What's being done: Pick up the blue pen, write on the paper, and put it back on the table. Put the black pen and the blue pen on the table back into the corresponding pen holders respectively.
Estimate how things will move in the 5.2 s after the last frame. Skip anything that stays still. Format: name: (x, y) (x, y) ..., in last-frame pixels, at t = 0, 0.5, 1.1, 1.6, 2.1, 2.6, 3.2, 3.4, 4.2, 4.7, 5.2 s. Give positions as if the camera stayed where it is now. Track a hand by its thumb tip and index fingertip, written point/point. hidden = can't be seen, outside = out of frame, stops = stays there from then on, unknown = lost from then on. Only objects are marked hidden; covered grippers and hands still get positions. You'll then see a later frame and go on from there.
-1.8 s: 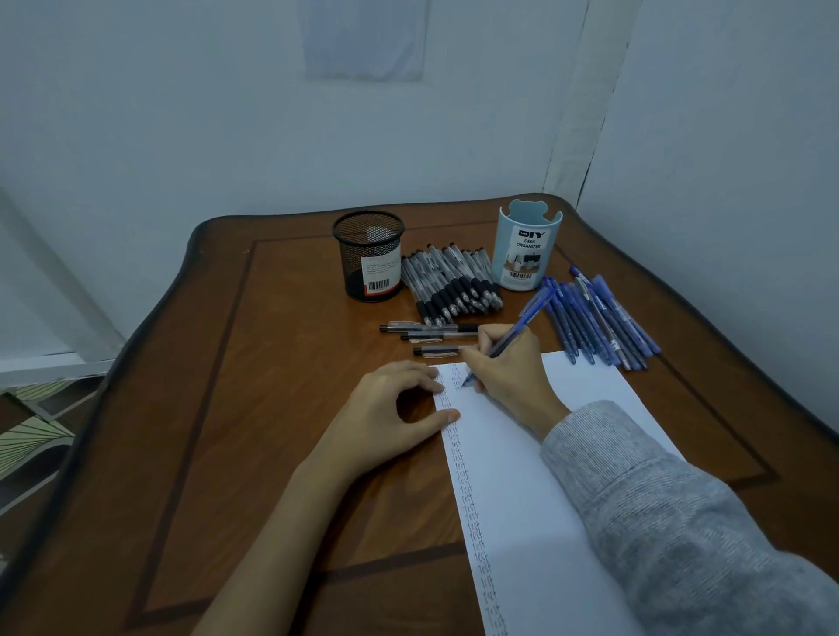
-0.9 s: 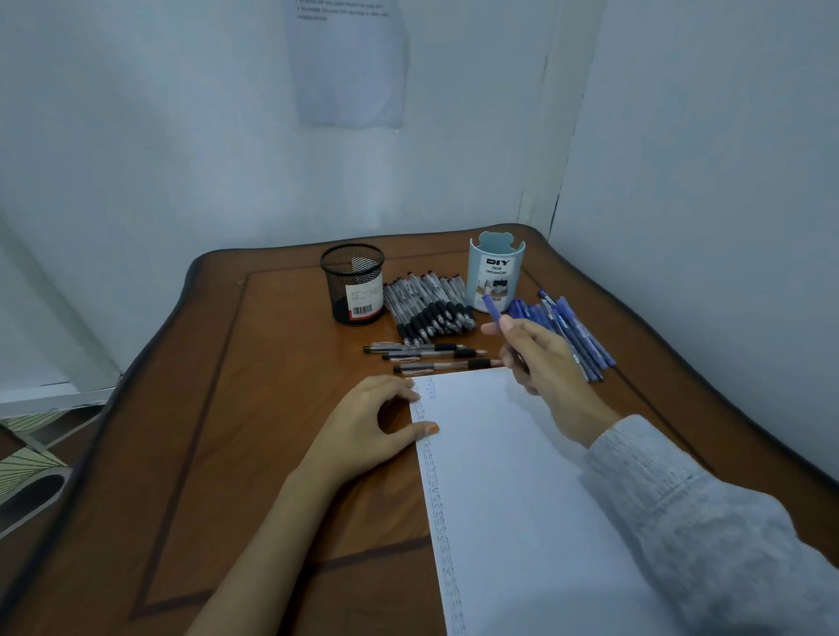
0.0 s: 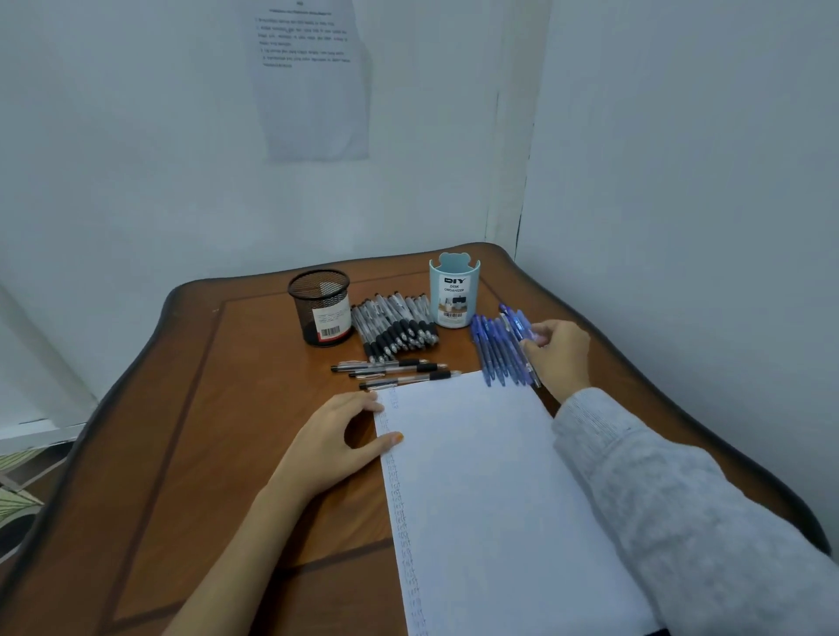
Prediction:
black mesh pen holder: (321, 308) (321, 308) (321, 308) (322, 306) (300, 318) (320, 399) (326, 390) stops
bunch of black pens: (395, 324) (395, 324) (395, 324) (395, 324) (395, 324) (395, 324) (386, 326) (385, 325) (382, 317) (400, 293) (377, 253)
left hand: (397, 440)/(387, 405) (394, 430)/(386, 400) (327, 362)/(306, 340) (349, 314)/(291, 277) (326, 330)/(260, 280) (343, 425)/(289, 349) (349, 416)/(297, 342) (348, 414)/(297, 341) (350, 414)/(299, 340) (349, 415)/(296, 343) (348, 416)/(293, 342)
right hand: (525, 339)/(532, 325) (506, 337)/(501, 332) (419, 402)/(418, 399) (423, 405)/(417, 403) (414, 408)/(412, 400) (417, 397)/(403, 393) (354, 331)/(388, 290) (352, 333)/(387, 283) (371, 330)/(382, 278) (378, 309)/(388, 270) (342, 246)/(366, 234)

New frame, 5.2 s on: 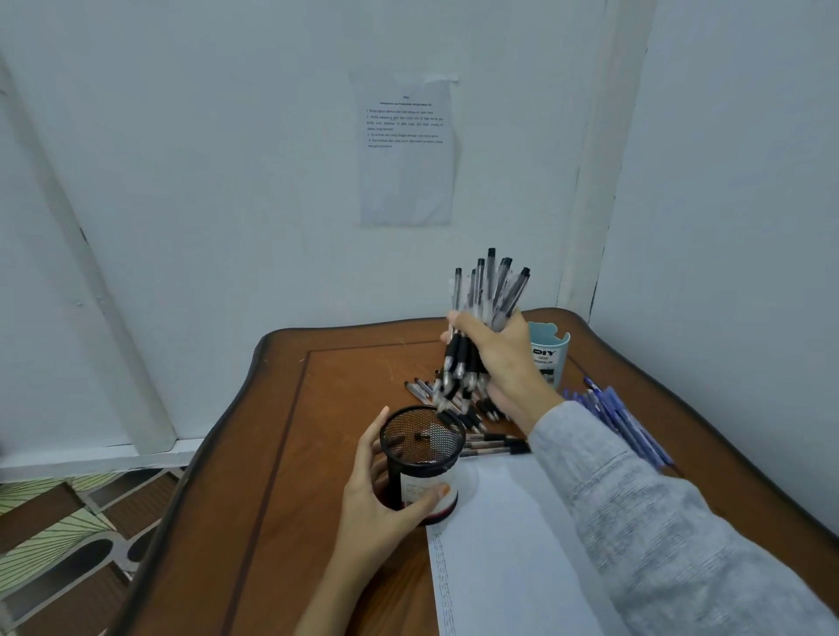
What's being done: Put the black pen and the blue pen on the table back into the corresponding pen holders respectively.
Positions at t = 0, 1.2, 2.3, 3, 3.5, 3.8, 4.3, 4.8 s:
black mesh pen holder: (422, 466) (421, 470) (392, 456) stops
bunch of black pens: (480, 325) (432, 422) (392, 414) stops
small bunch of black pens: (486, 445) (486, 445) (486, 445) (472, 450) (475, 399) (463, 394) hidden hidden
left hand: (446, 493)/(395, 409) (445, 497)/(396, 413) (422, 475)/(359, 406) (419, 471)/(357, 404) (420, 473)/(358, 407) stops
right hand: (449, 318)/(468, 306) (399, 391)/(415, 347) (461, 367)/(452, 353) (473, 456)/(462, 440) (479, 412)/(463, 379) (452, 401)/(459, 381) (419, 399)/(460, 367) (427, 400)/(433, 400)

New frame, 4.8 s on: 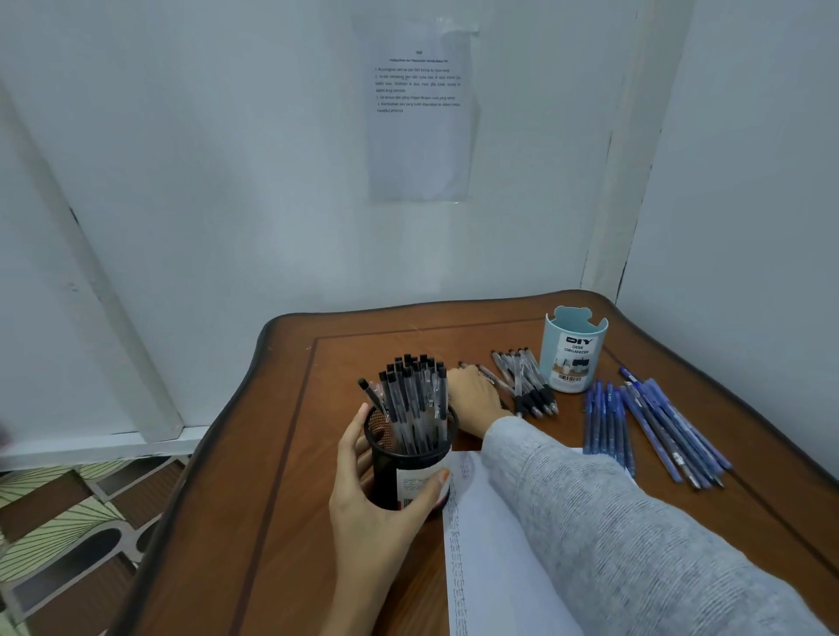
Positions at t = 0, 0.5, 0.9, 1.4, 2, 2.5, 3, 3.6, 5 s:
black mesh pen holder: (412, 459) (420, 470) (454, 492) (455, 511) (459, 513) (464, 517) (461, 516) (464, 513) (424, 461)
bunch of black pens: (412, 408) (420, 414) (454, 428) (445, 445) (440, 450) (445, 450) hidden hidden hidden
bunch of black pens: (469, 392) (504, 355) (558, 343) (524, 344) (494, 392) (480, 413) (476, 437) (471, 433) hidden
left hand: (451, 486)/(379, 405) (455, 493)/(387, 408) (492, 516)/(418, 423) (498, 527)/(412, 441) (503, 533)/(420, 439) (508, 536)/(418, 434) (498, 527)/(420, 447) (504, 532)/(425, 444) (459, 472)/(383, 415)
right hand: (446, 394)/(453, 394) (484, 339)/(485, 335) (533, 314)/(521, 322) (480, 327)/(505, 318) (453, 405)/(470, 355) (409, 485)/(475, 344) (433, 472)/(476, 335) (407, 445)/(448, 348) (459, 387)/(512, 347)

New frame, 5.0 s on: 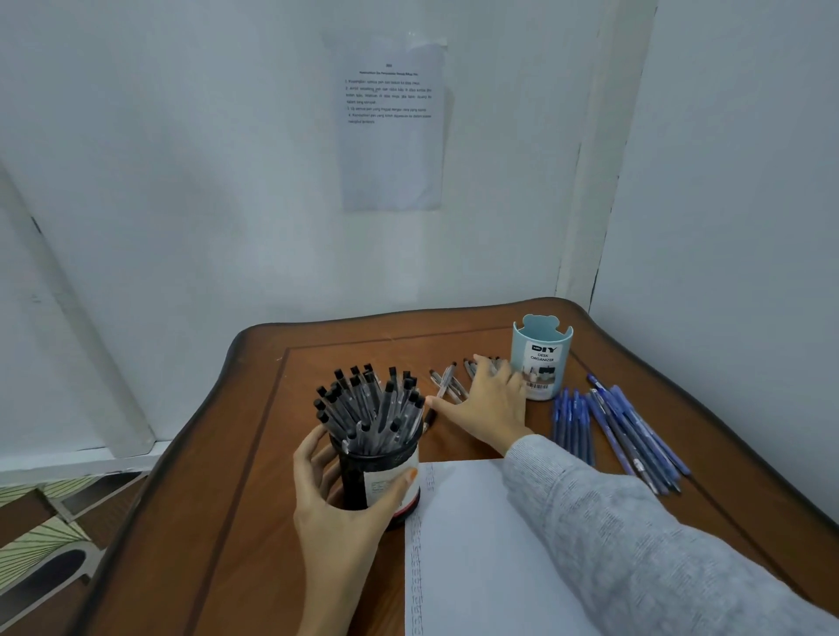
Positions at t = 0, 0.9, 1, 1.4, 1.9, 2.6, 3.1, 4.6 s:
black mesh pen holder: (380, 473) (380, 470) (380, 472) (378, 474) (388, 481) (411, 503) (416, 507) (416, 496)
bunch of black pens: (477, 389) (464, 397) (463, 397) (464, 405) (500, 382) (433, 395) (444, 399) (435, 431)
left hand: (416, 484)/(338, 428) (419, 483)/(345, 424) (418, 484)/(344, 424) (416, 483)/(339, 427) (424, 492)/(346, 426) (454, 517)/(379, 433) (456, 523)/(384, 440) (446, 513)/(381, 433)
right hand: (426, 396)/(480, 355) (442, 409)/(467, 359) (445, 413)/(467, 368) (446, 417)/(459, 378) (456, 366)/(485, 331) (392, 387)/(433, 336) (393, 393)/(442, 345) (375, 435)/(460, 335)

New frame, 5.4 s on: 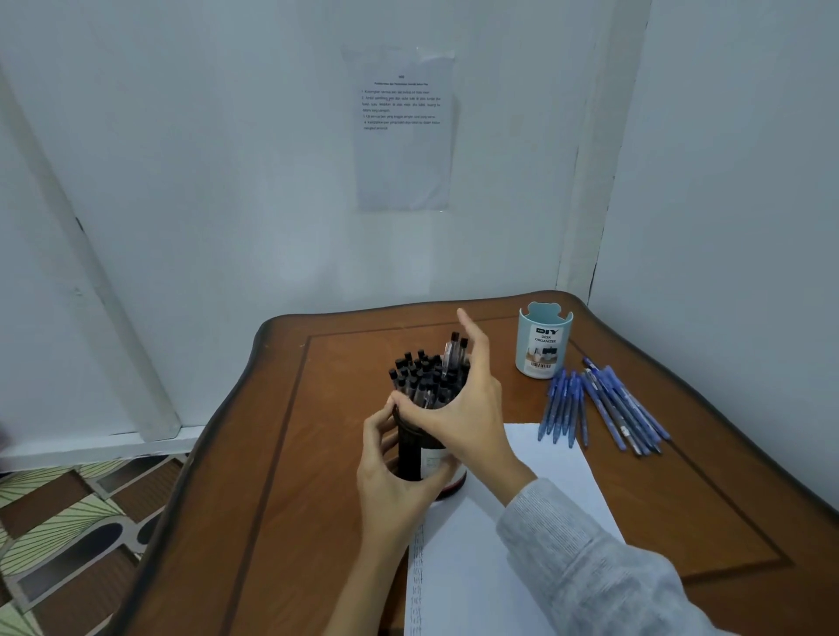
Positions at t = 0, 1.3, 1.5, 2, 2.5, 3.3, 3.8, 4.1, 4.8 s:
black mesh pen holder: (431, 450) (422, 449) (414, 444) (408, 407) stops
light blue pen holder: (543, 341) (543, 341) (543, 341) (543, 341) (543, 341) (543, 341) (543, 341) (545, 339) (530, 376)
left hand: (459, 460)/(403, 400) (453, 457)/(390, 402) (446, 455)/(377, 401) (437, 411)/(373, 371) (442, 404)/(384, 364) (541, 423)/(524, 395) (566, 351)/(511, 306) (565, 342)/(516, 303) (554, 399)/(501, 338)
right hand: (388, 400)/(453, 306) (482, 374)/(475, 332) (492, 478)/(495, 444) (510, 514)/(499, 452) (514, 513)/(503, 449) (590, 518)/(579, 475) (591, 502)/(581, 474) stops

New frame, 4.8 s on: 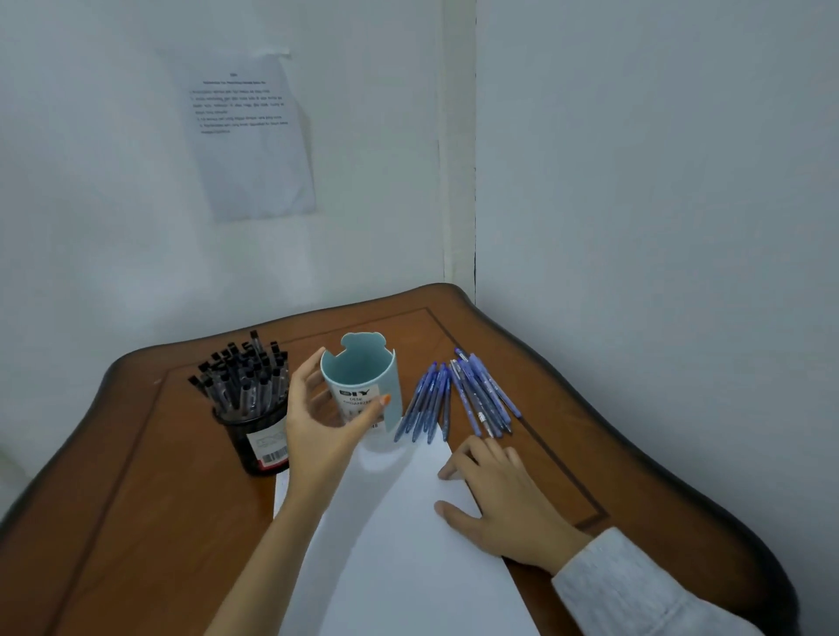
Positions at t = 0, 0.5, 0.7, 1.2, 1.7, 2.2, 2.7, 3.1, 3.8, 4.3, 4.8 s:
light blue pen holder: (363, 386) (336, 418) (332, 415) (329, 417) (369, 437) (400, 443) (407, 441) (402, 440) (389, 437) (374, 419) (379, 402)
bunch of blue pens: (426, 403) (422, 401) (425, 399) (429, 376) (420, 284) (420, 335) (424, 347) (423, 353) (397, 390) (376, 374) (381, 361)
left hand: (387, 405)/(331, 350) (363, 444)/(303, 384) (361, 442)/(300, 379) (360, 441)/(298, 382) (399, 456)/(337, 389) (436, 463)/(380, 386) (438, 454)/(382, 381) (429, 446)/(373, 377) (414, 444)/(359, 379) (399, 425)/(343, 367) (400, 408)/(348, 357)
right hand: (432, 498)/(434, 474) (407, 402)/(427, 379) (406, 393)/(431, 370) (407, 383)/(427, 333) (383, 278)/(444, 227) (356, 321)/(397, 307) (363, 337)/(386, 303) (381, 312)/(386, 330) (347, 333)/(346, 310) (466, 347)/(461, 335) (453, 390)/(483, 361)

